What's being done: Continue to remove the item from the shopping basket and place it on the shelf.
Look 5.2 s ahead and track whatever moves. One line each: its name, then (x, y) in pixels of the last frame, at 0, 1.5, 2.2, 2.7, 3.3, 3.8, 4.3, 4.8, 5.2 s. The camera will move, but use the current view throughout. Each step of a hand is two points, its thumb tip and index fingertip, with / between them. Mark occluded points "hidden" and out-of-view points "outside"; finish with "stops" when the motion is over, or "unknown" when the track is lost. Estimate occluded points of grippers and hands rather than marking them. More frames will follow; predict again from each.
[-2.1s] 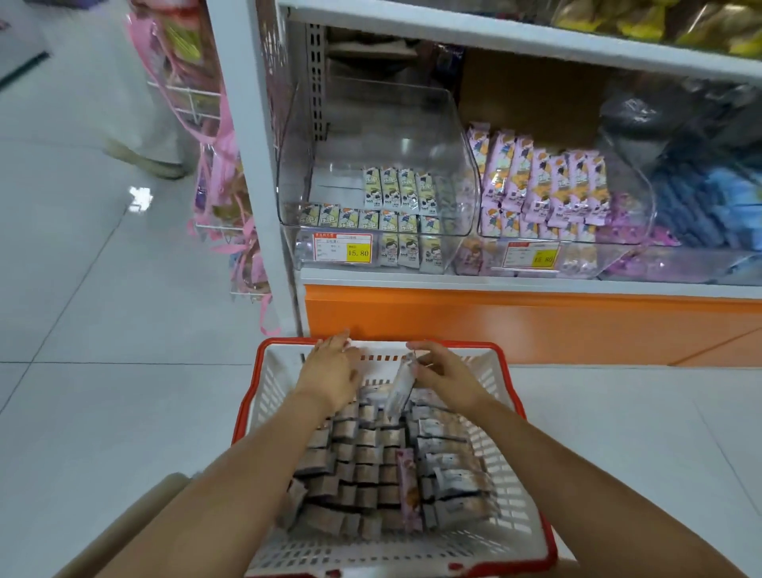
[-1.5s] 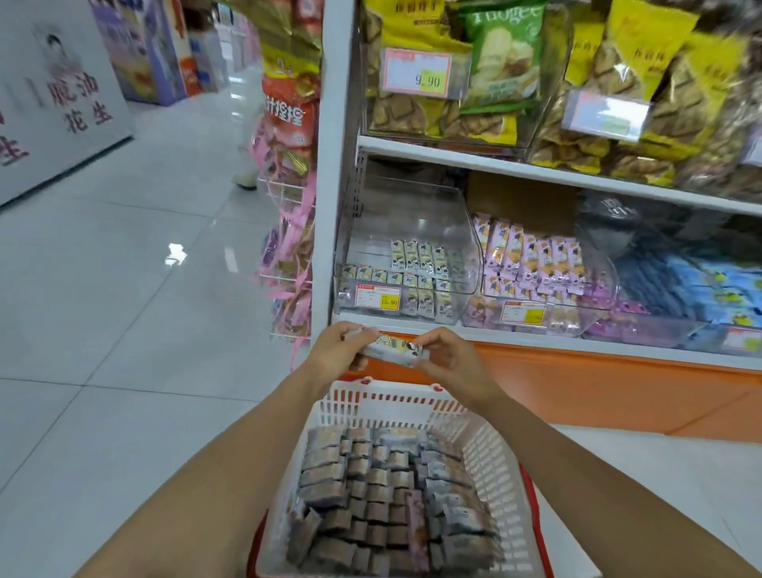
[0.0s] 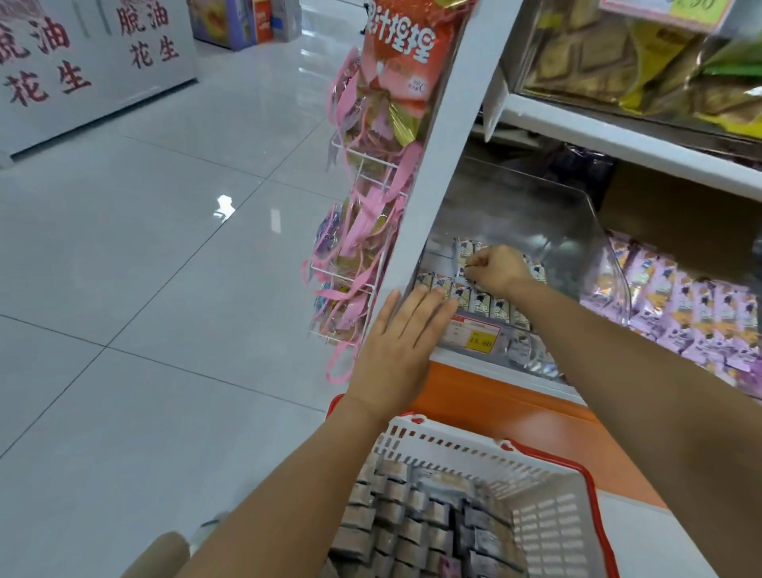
small green and white snack packet: hidden hidden (483, 503) (476, 444) (484, 394) (482, 259) (448, 256) stops
left hand: (409, 348)/(445, 297) (414, 455)/(433, 405) (412, 455)/(432, 406) (461, 422)/(466, 454) (483, 376)/(469, 369) (406, 344)/(443, 285) (395, 344)/(431, 296) (392, 356)/(433, 293) (405, 366)/(432, 297)
right hand: (474, 269)/(471, 272) (480, 530)/(475, 513) (488, 516)/(484, 514) (516, 457)/(517, 461) (500, 434)/(504, 409) (502, 271)/(502, 260) (451, 258)/(448, 261) (459, 268)/(455, 256) (499, 316)/(486, 307)

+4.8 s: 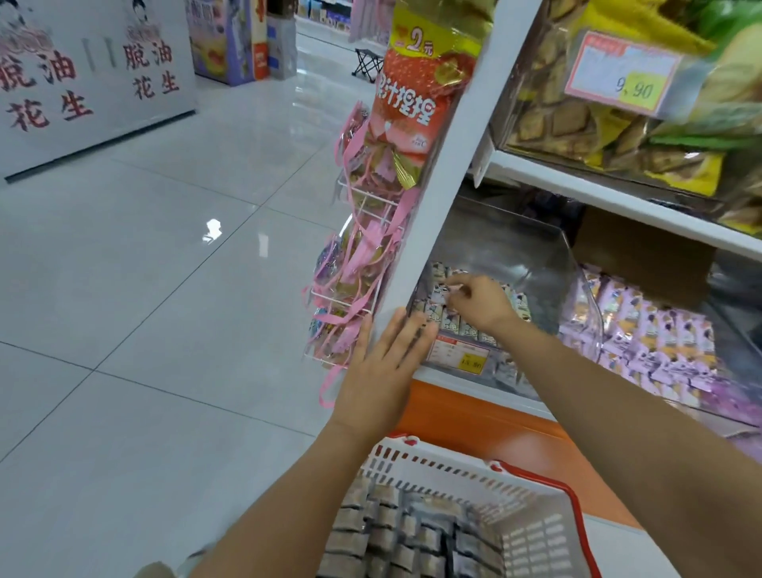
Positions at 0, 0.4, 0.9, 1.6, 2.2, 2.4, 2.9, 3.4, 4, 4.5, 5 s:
small green and white snack packet: hidden hidden hidden (449, 510) (444, 511) (452, 496) (486, 428) (505, 319) (434, 277) (423, 278) (421, 277)
left hand: (389, 377)/(428, 318) (403, 386)/(427, 321) (408, 475)/(423, 420) (385, 471)/(404, 422) (390, 472)/(405, 421) (421, 479)/(432, 446) (485, 434)/(484, 429) (425, 369)/(450, 311) (396, 374)/(432, 320) (396, 375)/(431, 320) (415, 383)/(436, 320)
right hand: (451, 295)/(446, 284) (489, 339)/(477, 330) (463, 496)/(453, 484) (445, 527)/(445, 495) (450, 519)/(450, 496) (461, 497)/(463, 472) (493, 455)/(505, 417) (508, 336)/(520, 317) (433, 271)/(443, 275) (428, 288)/(420, 276) (485, 315)/(468, 306)

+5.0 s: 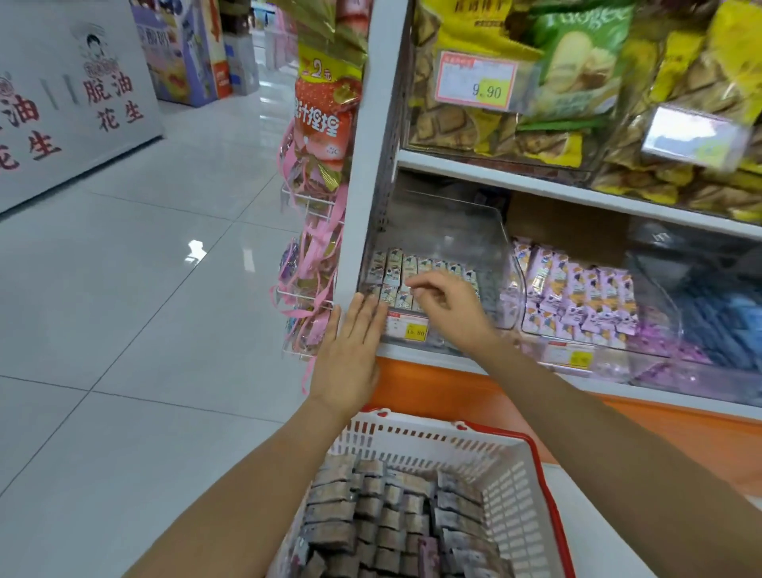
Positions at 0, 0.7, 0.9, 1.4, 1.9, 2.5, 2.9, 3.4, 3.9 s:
small green and white snack packet: hidden hidden hidden hidden (449, 501) (433, 435) (442, 394) (469, 286) (470, 281)
left hand: (369, 356)/(380, 300) (398, 441)/(403, 396) (377, 445)/(391, 400) (376, 442)/(389, 399) (376, 446)/(389, 399) (428, 406)/(432, 431) (448, 372)/(430, 387) (397, 347)/(412, 298) (377, 350)/(406, 312)
right hand: (419, 289)/(405, 284) (459, 473)/(450, 466) (458, 501)/(454, 475) (445, 508)/(445, 488) (445, 499)/(457, 501) (445, 452)/(451, 445) (444, 425)/(451, 403) (473, 299)/(480, 285) (473, 284)/(478, 287)

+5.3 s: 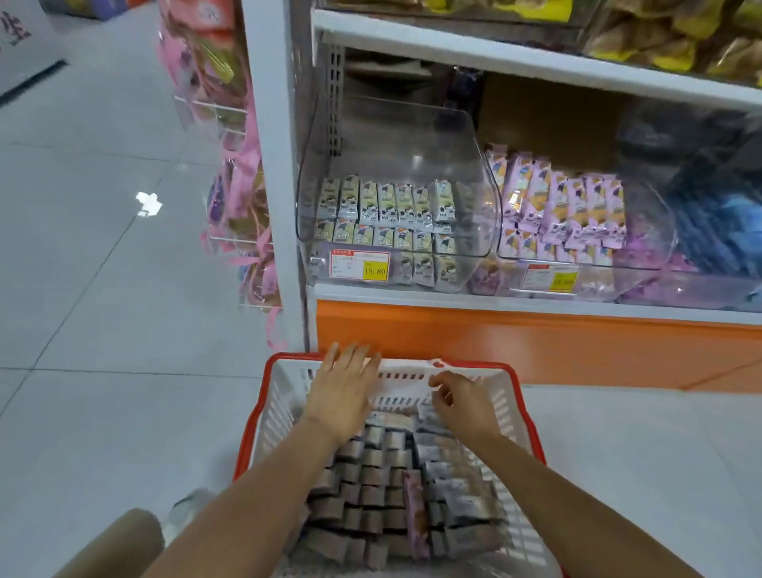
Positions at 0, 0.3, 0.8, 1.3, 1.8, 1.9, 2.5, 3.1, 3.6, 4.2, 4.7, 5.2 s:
small green and white snack packet: hidden hidden hidden (433, 421) (410, 382) (408, 378) (397, 316) (417, 201) (421, 198) stops
left hand: (369, 392)/(378, 345) (363, 392)/(367, 346) (355, 399)/(360, 357) (361, 387)/(365, 345) (391, 366)/(382, 371) (384, 355)/(390, 373) (386, 290)/(366, 284) (328, 289)/(352, 224) (334, 305)/(354, 238) (337, 306)/(353, 239) (342, 385)/(346, 335) (332, 394)/(340, 344)
right hand: (437, 390)/(430, 383) (433, 419)/(427, 401) (434, 418)/(418, 399) (453, 416)/(450, 414) (435, 391)/(445, 392) (432, 388)/(443, 388) (422, 343)/(415, 322) (426, 193)/(430, 191) (422, 211)/(423, 203) (412, 267)/(400, 250) (414, 402)/(410, 395) (390, 435)/(388, 427)

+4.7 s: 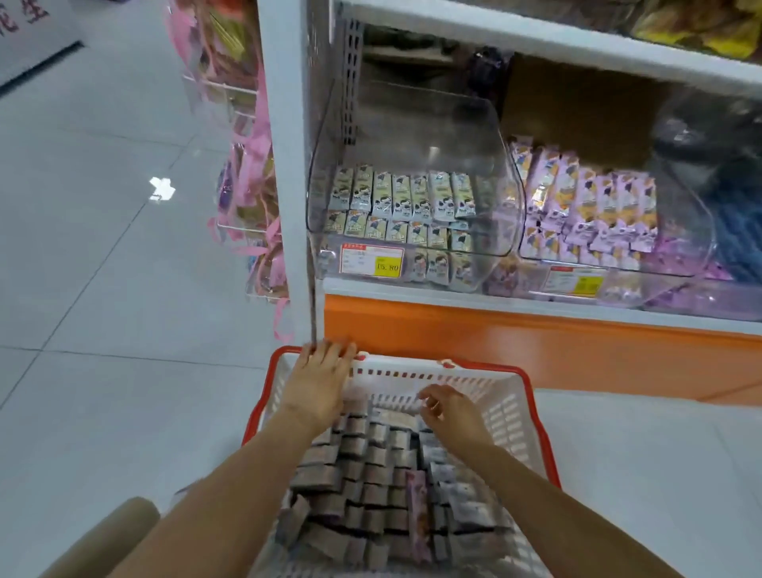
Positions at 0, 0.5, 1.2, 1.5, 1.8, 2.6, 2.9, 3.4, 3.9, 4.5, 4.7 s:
small green and white snack packet: (395, 418) (390, 414) (398, 413) (395, 386) (404, 365) (409, 334) (412, 265) (429, 183) (424, 189) stops
left hand: (348, 383)/(354, 332) (337, 390)/(348, 340) (338, 385)/(349, 336) (366, 368)/(368, 339) (386, 336)/(387, 339) (423, 342)/(403, 353) (397, 266)/(410, 283) (350, 286)/(366, 223) (348, 286)/(364, 235) (338, 312)/(353, 240) (309, 375)/(315, 308)
right hand: (422, 403)/(418, 395) (395, 434)/(393, 425) (413, 422)/(407, 418) (425, 389)/(412, 388) (440, 358)/(425, 362) (427, 333)/(414, 305) (423, 306)/(425, 254) (427, 197)/(436, 169) (419, 200)/(427, 188) (403, 236)/(390, 232) (366, 329)/(355, 331)

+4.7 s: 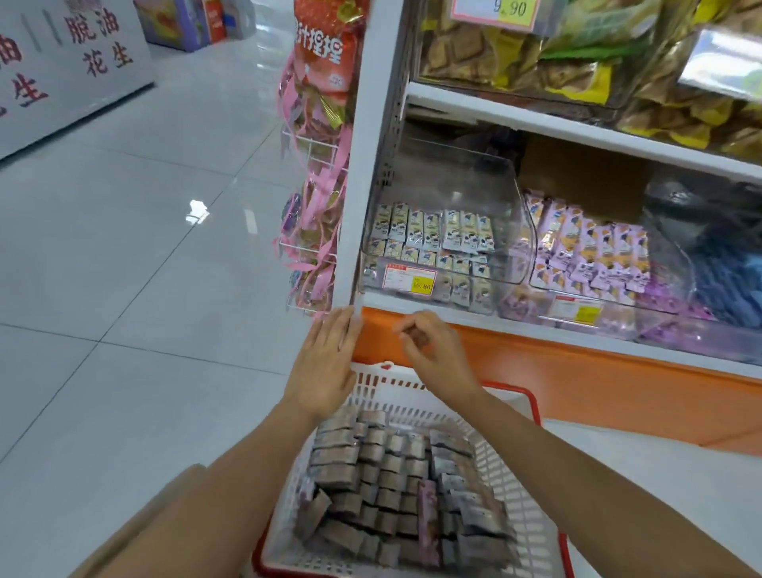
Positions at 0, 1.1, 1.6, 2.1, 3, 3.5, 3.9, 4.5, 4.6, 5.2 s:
small green and white snack packet: hidden (376, 433) (390, 424) (406, 391) (451, 252) (438, 220) (434, 225) stops
left hand: (347, 372)/(358, 316) (314, 410)/(308, 364) (314, 413)/(310, 365) (393, 379)/(402, 384) (410, 275)/(412, 242) (379, 307)/(400, 257) (380, 304)/(401, 257) (346, 352)/(346, 300) (332, 376)/(327, 330) (311, 410)/(305, 364)
right hand: (403, 333)/(394, 334) (379, 455)/(379, 439) (395, 421)/(400, 415) (422, 355)/(427, 377) (452, 275)/(462, 253) (439, 228)/(444, 214) (429, 233)/(436, 221) (399, 311)/(388, 310) (388, 352)/(379, 350) (350, 433)/(347, 431)

